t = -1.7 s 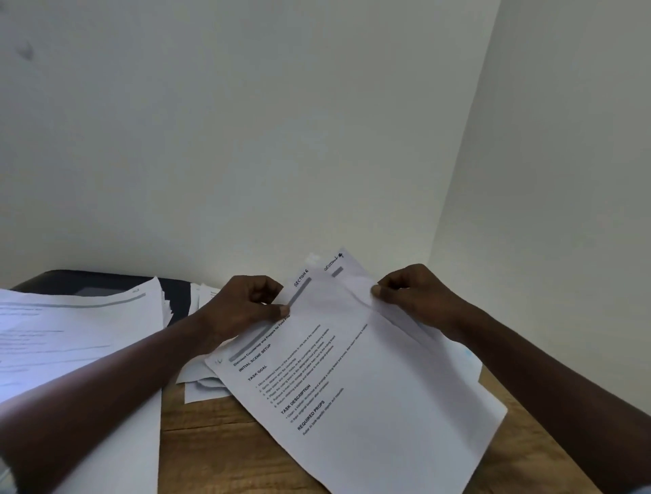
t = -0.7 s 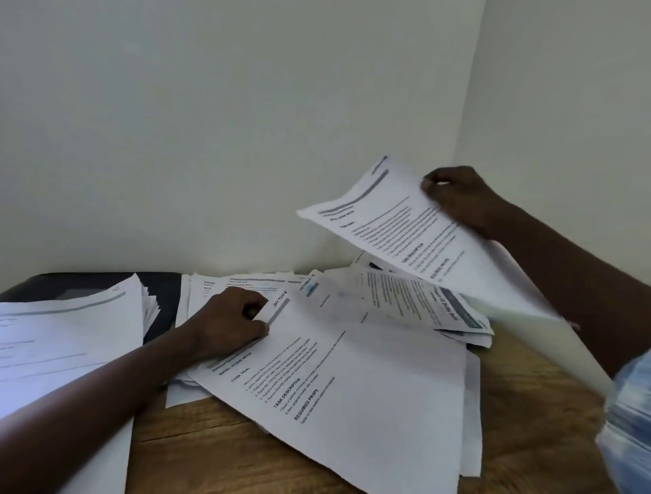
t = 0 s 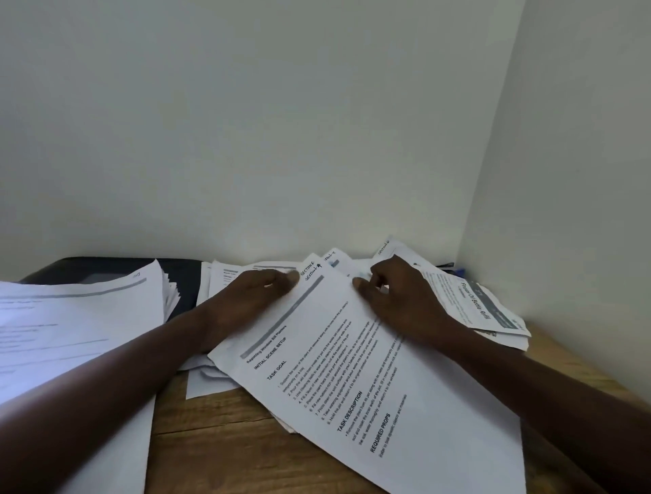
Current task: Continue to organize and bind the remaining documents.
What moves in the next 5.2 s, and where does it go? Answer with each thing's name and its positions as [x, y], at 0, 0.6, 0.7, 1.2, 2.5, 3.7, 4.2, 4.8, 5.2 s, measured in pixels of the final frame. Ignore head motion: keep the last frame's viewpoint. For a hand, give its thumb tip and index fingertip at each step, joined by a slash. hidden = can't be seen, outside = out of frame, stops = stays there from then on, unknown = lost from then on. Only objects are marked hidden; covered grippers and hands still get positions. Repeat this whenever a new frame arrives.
stack of printed task sheets: [381, 387] [363, 401] [366, 399] [371, 401] [430, 394] [432, 381] [428, 386] [458, 392] [456, 395]
repotting instructions sheet: [376, 387] [342, 404] [341, 402] [343, 404] [437, 391] [434, 363] [430, 371] [495, 379] [485, 390]
sheet with blue spots: hidden hidden hidden hidden [280, 320] [255, 245] [251, 244] [271, 259] [337, 361]
left hand: [304, 277]/[297, 297] [284, 327]/[298, 302] [283, 325]/[295, 300] [279, 324]/[294, 279] [278, 314]/[264, 274] [200, 245]/[186, 221] [194, 243]/[182, 220] [215, 247]/[219, 238] [307, 316]/[302, 336]
right hand: [356, 279]/[374, 295] [367, 286]/[364, 304] [371, 282]/[366, 302] [362, 303]/[358, 300] [400, 315]/[392, 301] [290, 348]/[293, 306] [300, 338]/[284, 309] [452, 241]/[432, 242] [384, 266]/[370, 244]

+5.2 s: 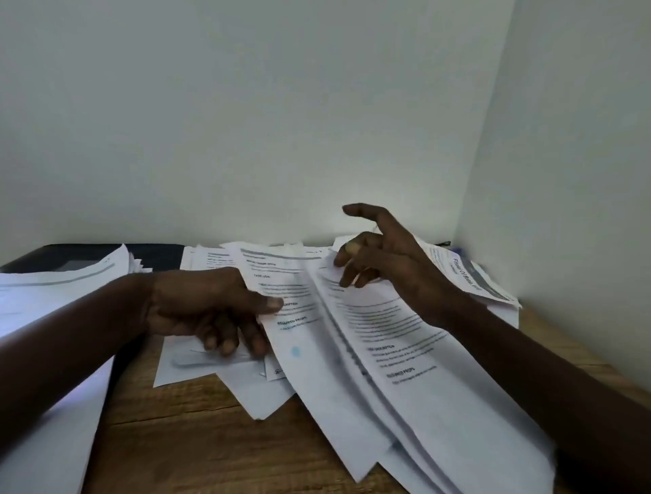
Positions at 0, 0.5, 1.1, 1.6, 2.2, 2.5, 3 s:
stack of printed task sheets: [432, 382] [440, 393] [437, 396] [404, 380] [395, 374] [386, 407] [378, 416]
repotting instructions sheet: [466, 375] [455, 388] [459, 391] [414, 381] [391, 380] [393, 408] [380, 418]
sheet with blue spots: [310, 346] [366, 411] hidden hidden hidden hidden hidden
left hand: [276, 300]/[276, 321] [291, 306]/[291, 299] [349, 329]/[331, 304] [288, 333]/[305, 310] [279, 320]/[306, 292] [279, 270]/[255, 261] [277, 284]/[260, 270]
right hand: [357, 246]/[344, 223] [365, 255]/[367, 265] [367, 252]/[361, 286] [396, 224]/[390, 259] [373, 296]/[362, 264] [362, 322]/[343, 286] [363, 348]/[337, 316]

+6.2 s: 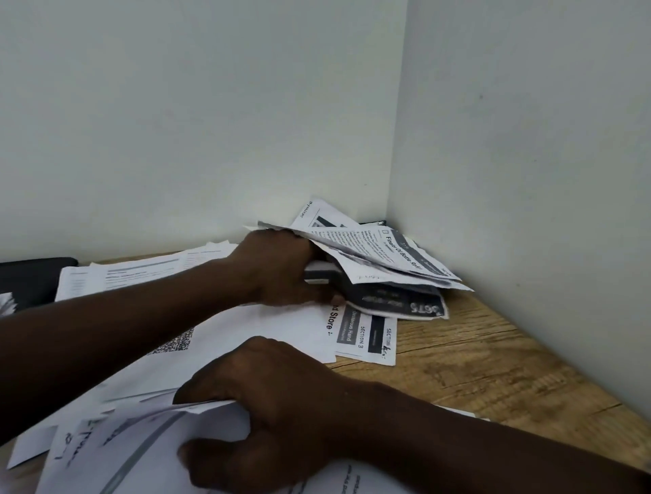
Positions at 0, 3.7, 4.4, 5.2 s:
stack of printed task sheets: hidden hidden [161, 486] [159, 447]
repotting instructions sheet: hidden hidden [161, 493] [159, 453]
bunch of photo and QR code sheets: [244, 331] [244, 331] [179, 225] [222, 138]

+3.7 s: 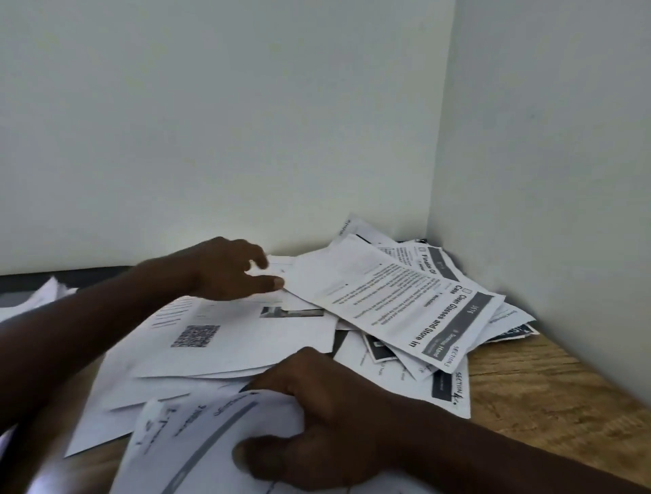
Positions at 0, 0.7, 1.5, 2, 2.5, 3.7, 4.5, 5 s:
stack of printed task sheets: hidden [234, 468] [227, 434] [219, 429] [211, 425] [292, 416] [287, 449] [285, 426]
repotting instructions sheet: hidden outside [217, 455] [219, 444] [221, 434] [288, 421] hidden hidden
bunch of photo and QR code sheets: [244, 326] [229, 239] [274, 159] [320, 288] [332, 278] hidden [273, 298] [273, 298]
short-text task sheet: hidden hidden [191, 340] [191, 340] [191, 340] [28, 107] [286, 414] [299, 395]

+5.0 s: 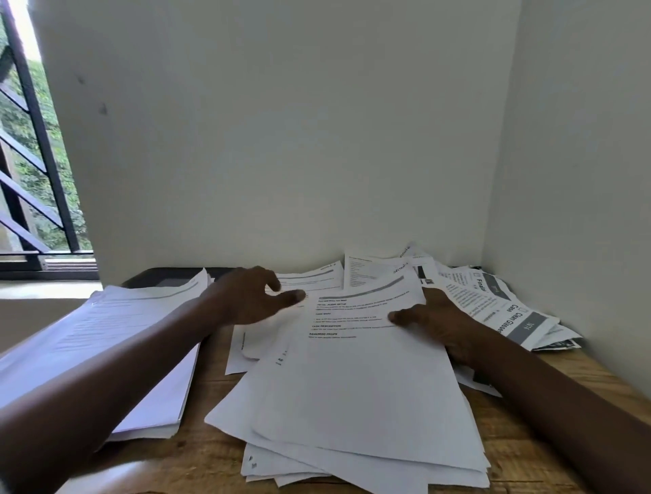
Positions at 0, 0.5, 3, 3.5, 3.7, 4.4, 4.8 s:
stack of printed task sheets: [351, 397] [351, 394] [286, 422] stops
short-text task sheet: [366, 367] [362, 369] [488, 336] [428, 390] [423, 390] stops
printed task sheet: [300, 285] [292, 288] [324, 378] [253, 396] stops
sheet with photos and QR code: hidden hidden hidden [258, 334] [261, 325] [256, 216] [193, 174]
left hand: [309, 298]/[287, 296] [288, 307]/[262, 291] [325, 312]/[309, 293] [282, 268]/[251, 264] [279, 275]/[255, 265] [249, 216]/[247, 220] [196, 209]/[186, 201]
right hand: [388, 316]/[391, 303] [398, 295]/[398, 284] [453, 288]/[448, 296] [411, 311]/[416, 303] stops

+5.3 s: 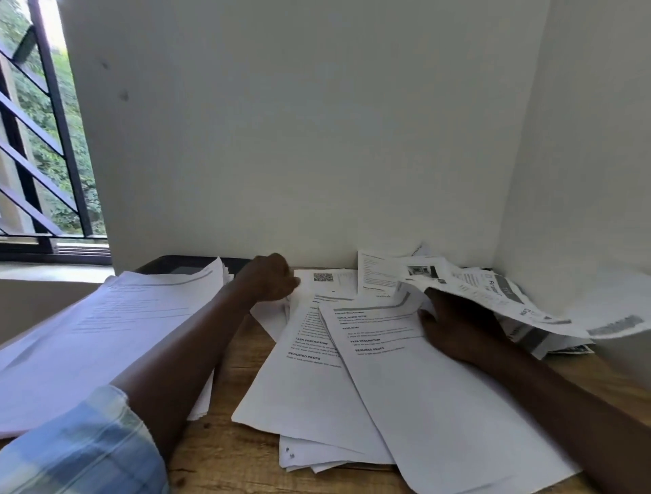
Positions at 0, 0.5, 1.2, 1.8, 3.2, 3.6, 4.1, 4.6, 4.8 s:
short-text task sheet: [437, 392] [421, 400] [422, 402] [368, 389] [382, 399] [384, 399] [380, 389] [372, 358] [373, 343]
printed task sheet: hidden hidden [300, 230] [270, 202] [332, 283] [335, 286] [301, 240] [235, 210] [261, 219]
left hand: [301, 282]/[289, 278] [299, 289]/[286, 296] [233, 210]/[235, 210] [184, 215]/[190, 217] [266, 259]/[261, 241] [333, 276]/[309, 261] [255, 229]/[251, 231] [196, 229]/[188, 226] [223, 228]/[220, 222]
right hand: [422, 305]/[426, 278] [400, 313]/[402, 286] [402, 312]/[403, 300] [316, 295]/[320, 293] [381, 294]/[381, 274] [379, 298]/[368, 285] [384, 309]/[380, 283] [399, 283]/[395, 275] [406, 276]/[405, 267]

